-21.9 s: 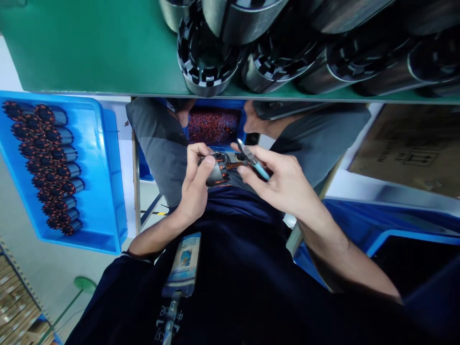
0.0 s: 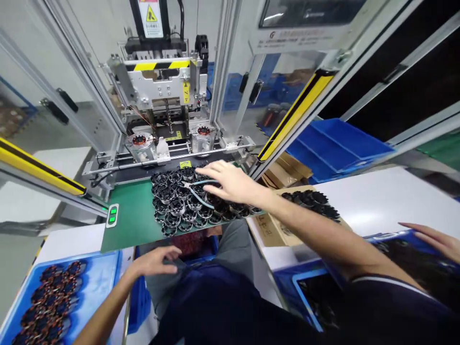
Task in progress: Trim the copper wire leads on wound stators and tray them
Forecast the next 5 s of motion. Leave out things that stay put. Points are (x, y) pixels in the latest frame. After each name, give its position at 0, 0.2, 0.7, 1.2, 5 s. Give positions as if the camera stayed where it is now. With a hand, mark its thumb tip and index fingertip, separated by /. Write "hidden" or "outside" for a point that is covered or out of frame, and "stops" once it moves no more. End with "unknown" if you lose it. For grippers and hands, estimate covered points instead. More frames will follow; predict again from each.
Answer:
copper-wound stator: (139, 140) (139, 140) (141, 139) (127, 122) (128, 213)
copper-wound stator: (203, 131) (203, 131) (203, 132) (202, 107) (139, 200)
right hand: (203, 187)/(196, 171) (210, 155)/(204, 139) (210, 150)/(208, 142) (195, 126)/(206, 129) (194, 227)/(197, 216)

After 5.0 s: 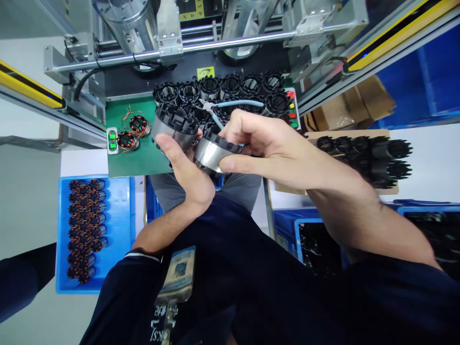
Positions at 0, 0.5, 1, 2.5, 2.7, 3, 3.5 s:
unwound steel stator core: (216, 155) (197, 155) (206, 141) outside stops
unwound steel stator core: (175, 127) (158, 129) (168, 123) (154, 128) (158, 125) (142, 115) (176, 134)
left hand: (145, 134)/(201, 129) (141, 142)/(195, 132) (132, 130)/(178, 126) (164, 142)/(142, 119) (183, 140)/(141, 115) (117, 113)/(155, 130) (205, 156)/(171, 149)
right hand: (222, 173)/(224, 153) (204, 154)/(196, 136) (215, 141)/(197, 109) outside unknown

